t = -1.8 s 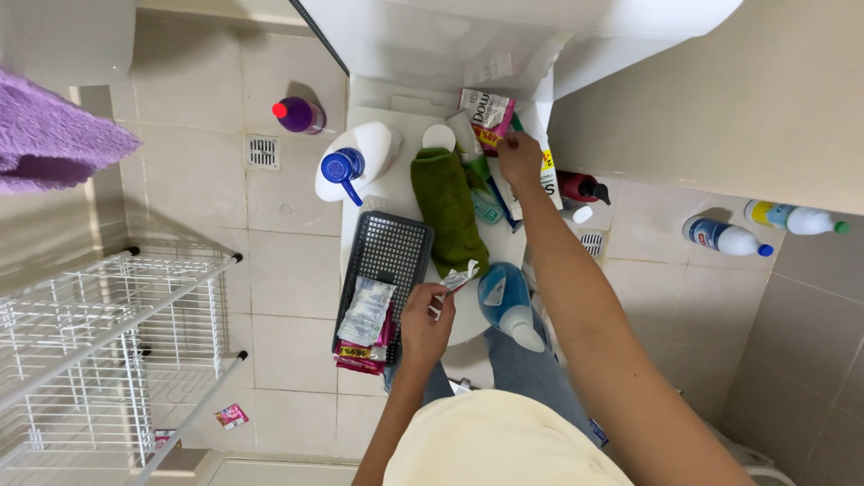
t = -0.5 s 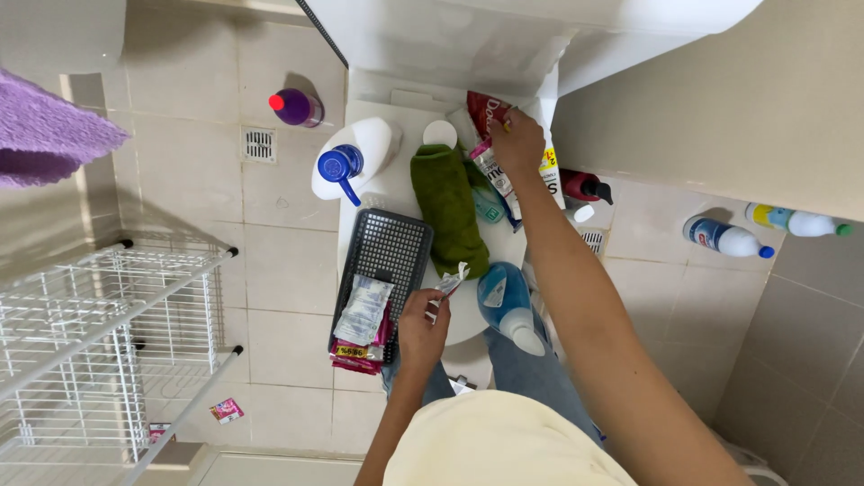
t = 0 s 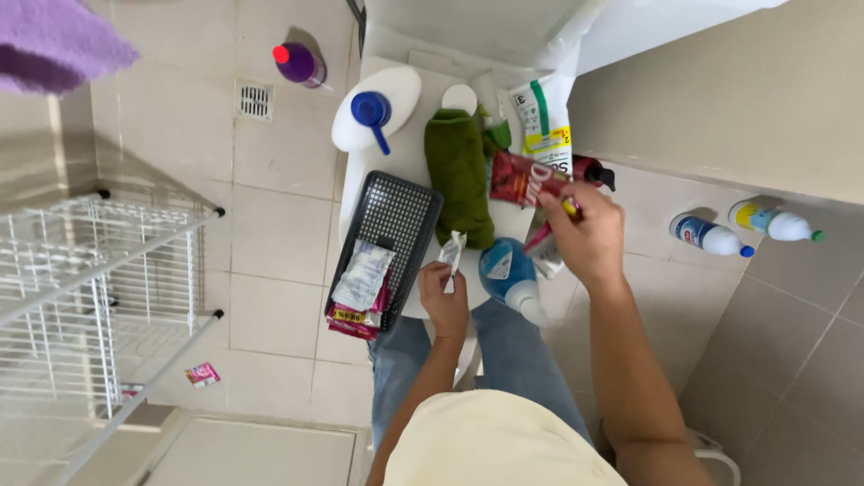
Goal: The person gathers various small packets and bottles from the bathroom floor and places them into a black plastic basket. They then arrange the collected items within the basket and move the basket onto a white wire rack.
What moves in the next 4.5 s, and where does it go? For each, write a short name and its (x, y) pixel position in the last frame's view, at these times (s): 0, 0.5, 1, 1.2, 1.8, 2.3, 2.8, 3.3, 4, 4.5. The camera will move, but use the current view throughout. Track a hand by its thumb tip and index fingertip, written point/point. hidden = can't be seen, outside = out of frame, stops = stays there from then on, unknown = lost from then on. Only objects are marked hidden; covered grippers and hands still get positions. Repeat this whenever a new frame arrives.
dark red Downy sachet: (524, 181) (370, 341) (326, 437) (328, 445) (327, 418) (297, 409) (284, 408) (291, 365) (296, 349) (320, 339)
pink Downy sachet: (544, 246) (413, 380) (372, 462) (373, 469) (360, 446) (348, 412) (359, 360) (335, 369) stops
white and green detergent sachet: (452, 254) (445, 293) (427, 306) (418, 312) (396, 327) (406, 311) stops
left hand: (455, 269)/(453, 271) (453, 282)/(437, 276) (436, 311)/(429, 310) (422, 318)/(419, 315) (385, 355)/(372, 342) (341, 369)/(340, 363) (335, 378)/(336, 370) (344, 330)/(355, 330) (351, 318)/(355, 313) (364, 317)/(361, 299)
right hand: (537, 198)/(553, 194) (442, 308)/(457, 310) (410, 352)/(425, 349) (410, 361)/(428, 348) (402, 349)/(415, 343) (370, 332)/(376, 325) (376, 295)/(382, 290) (380, 281)/(381, 279) (369, 296)/(371, 291) (374, 293)/(375, 289)

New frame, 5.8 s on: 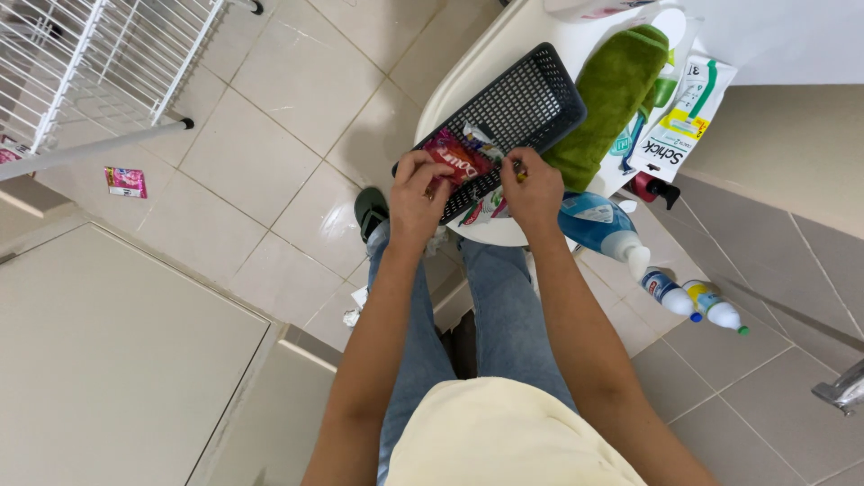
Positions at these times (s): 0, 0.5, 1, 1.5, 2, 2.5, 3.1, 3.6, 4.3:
pink Downy sachet: (495, 204) (495, 204) (502, 204) (443, 176) (441, 163) (441, 163) hidden hidden hidden
silvery white sachet: (483, 143) (483, 146) (488, 144) (486, 145) (466, 157) (466, 157) (466, 157) (466, 157) hidden
left hand: (444, 174)/(451, 170) (445, 178)/(443, 188) (500, 205)/(497, 195) (437, 195)/(432, 191) (455, 208)/(452, 198) (415, 263)/(415, 251) (209, 380)/(212, 361) (148, 453)/(153, 433) outside
right hand: (508, 163)/(508, 161) (508, 164)/(508, 165) (514, 157)/(515, 157) (511, 161)/(512, 158) (478, 190)/(479, 186) (453, 227)/(456, 214) (257, 353)/(257, 323) (173, 391)/(166, 369) outside

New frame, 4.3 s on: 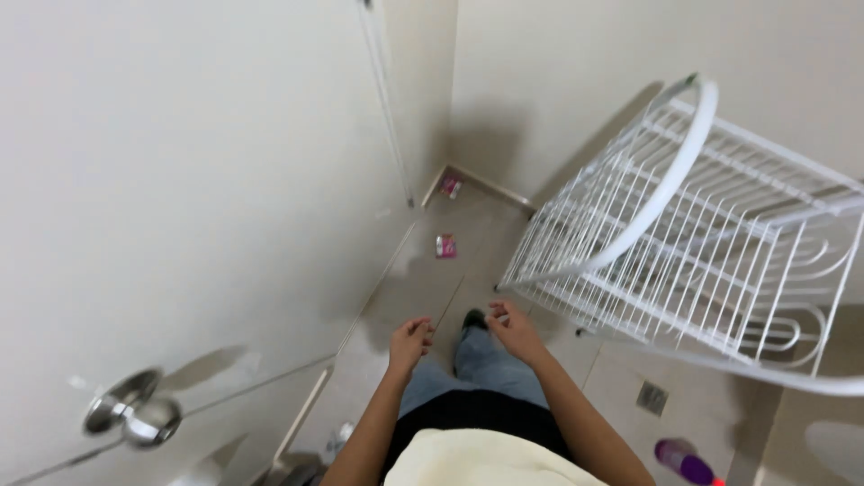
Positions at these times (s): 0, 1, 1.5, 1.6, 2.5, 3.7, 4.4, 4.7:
pink Downy sachet: (445, 246) (445, 246) (445, 246) (449, 246) (453, 241) (465, 273) (495, 366) (522, 441)
pink Downy sachet: (451, 186) (451, 186) (451, 186) (451, 186) (465, 189) (458, 257) (508, 338) (551, 431)
left hand: (425, 326)/(429, 321) (431, 230)/(434, 229) (441, 236)/(443, 228) (446, 225)/(446, 222) (470, 195)/(467, 177) (453, 247)/(455, 245) (515, 331)/(523, 333) (552, 440)/(575, 449)
right hand: (487, 318)/(490, 306) (464, 246)/(480, 234) (451, 253)/(466, 243) (449, 254)/(466, 243) (455, 225)/(458, 236) (464, 257)/(469, 264) (511, 361)/(510, 363) (552, 447)/(551, 447)

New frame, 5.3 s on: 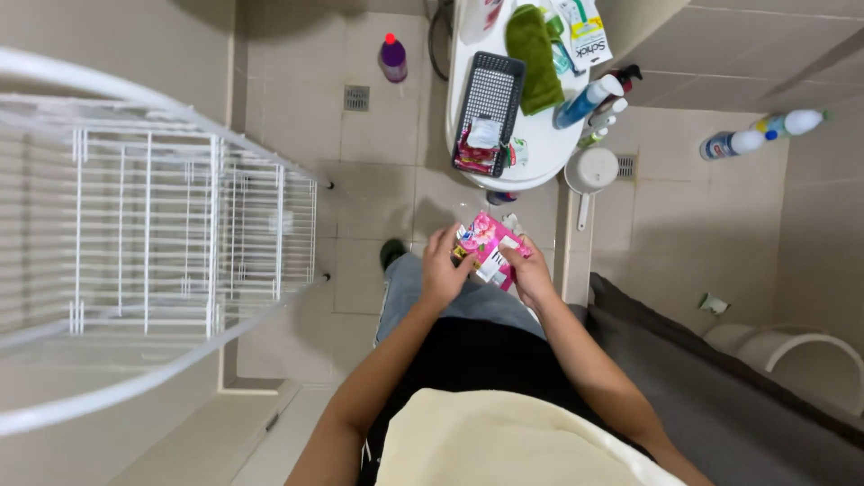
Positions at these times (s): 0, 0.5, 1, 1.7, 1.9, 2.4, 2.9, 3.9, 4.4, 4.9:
silvery white sachet: (485, 134) (485, 134) (485, 134) (492, 122) (494, 106) (499, 100) (495, 101) (493, 104) (485, 111) (485, 109)
pink Downy sachet: (505, 257) (503, 194) (499, 140) (489, 119) (489, 107) (506, 100) (503, 98) (504, 99) (496, 107) (495, 104)
pink Downy sachet: (477, 239) (463, 198) (436, 158) (446, 155) (457, 153) (474, 157) (476, 140) (465, 145) (460, 147) (460, 135)
left hand: (475, 257)/(459, 224) (445, 198)/(440, 194) (432, 152)/(431, 151) (446, 148)/(443, 147) (460, 144)/(454, 143) (481, 160)/(479, 164) (463, 135)/(460, 143) (491, 156)/(488, 145) (483, 167)/(486, 149) (484, 153)/(485, 139)
right hand: (499, 244)/(507, 246) (507, 187)/(510, 187) (489, 154)/(492, 155) (506, 127)/(504, 123) (510, 111)/(508, 107) (511, 108)/(510, 102) (509, 111)/(507, 104) (510, 110)/(508, 104) (506, 112)/(502, 106) (504, 112)/(501, 103)

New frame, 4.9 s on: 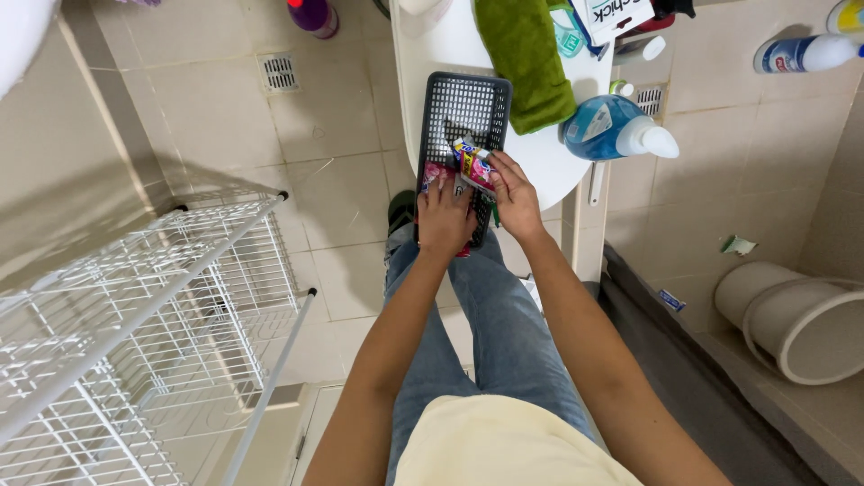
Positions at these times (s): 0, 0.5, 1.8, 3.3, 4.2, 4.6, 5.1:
white and green detergent sachet: (517, 181) (517, 181) (517, 181) (517, 181) (510, 187) (512, 187) (505, 147)
silvery white sachet: (463, 149) (468, 149) (471, 158) (449, 180) (452, 176) stops
pink Downy sachet: (478, 169) (482, 181) (451, 188) (456, 227) stops
left hand: (470, 211)/(468, 191) (478, 177)/(477, 172) (424, 185)/(422, 177) (426, 218)/(422, 198) (455, 204)/(459, 202) (458, 192)/(463, 194) (452, 203)/(454, 199)
right hand: (493, 176)/(487, 158) (492, 182)/(485, 162) (489, 196)/(487, 171) (466, 211)/(463, 213) (487, 211)/(500, 211) (507, 206)/(511, 208) (515, 161)/(518, 167)

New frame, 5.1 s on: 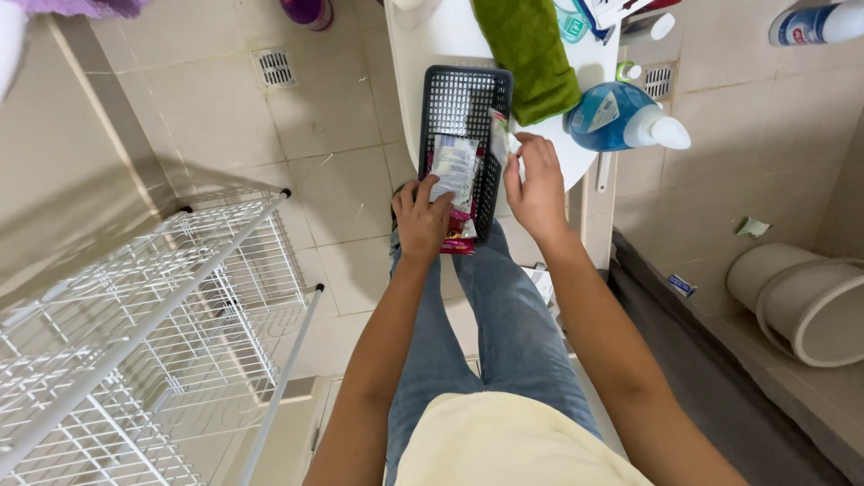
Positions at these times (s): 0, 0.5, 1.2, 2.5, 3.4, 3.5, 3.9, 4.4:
black plastic basket: (464, 151) (464, 151) (464, 151) (460, 160) (467, 173) (472, 191) (465, 254) (466, 198)
white and green detergent sachet: (502, 139) (456, 115) (452, 155) stops
silvery white sachet: (454, 170) (452, 193) stops
left hand: (450, 198)/(451, 194) (447, 204)/(444, 204) (414, 206)/(413, 233) (440, 209)/(414, 180) (436, 234)/(431, 233) (436, 250)/(433, 249) (439, 316)/(432, 316) (448, 267)/(443, 267)
right hand: (511, 156)/(515, 162) (458, 136)/(458, 134) (521, 206)/(528, 235) (584, 235)/(598, 207) (557, 255)/(553, 244) (551, 261)/(548, 253) (539, 295)/(537, 277) (549, 116)/(561, 85)

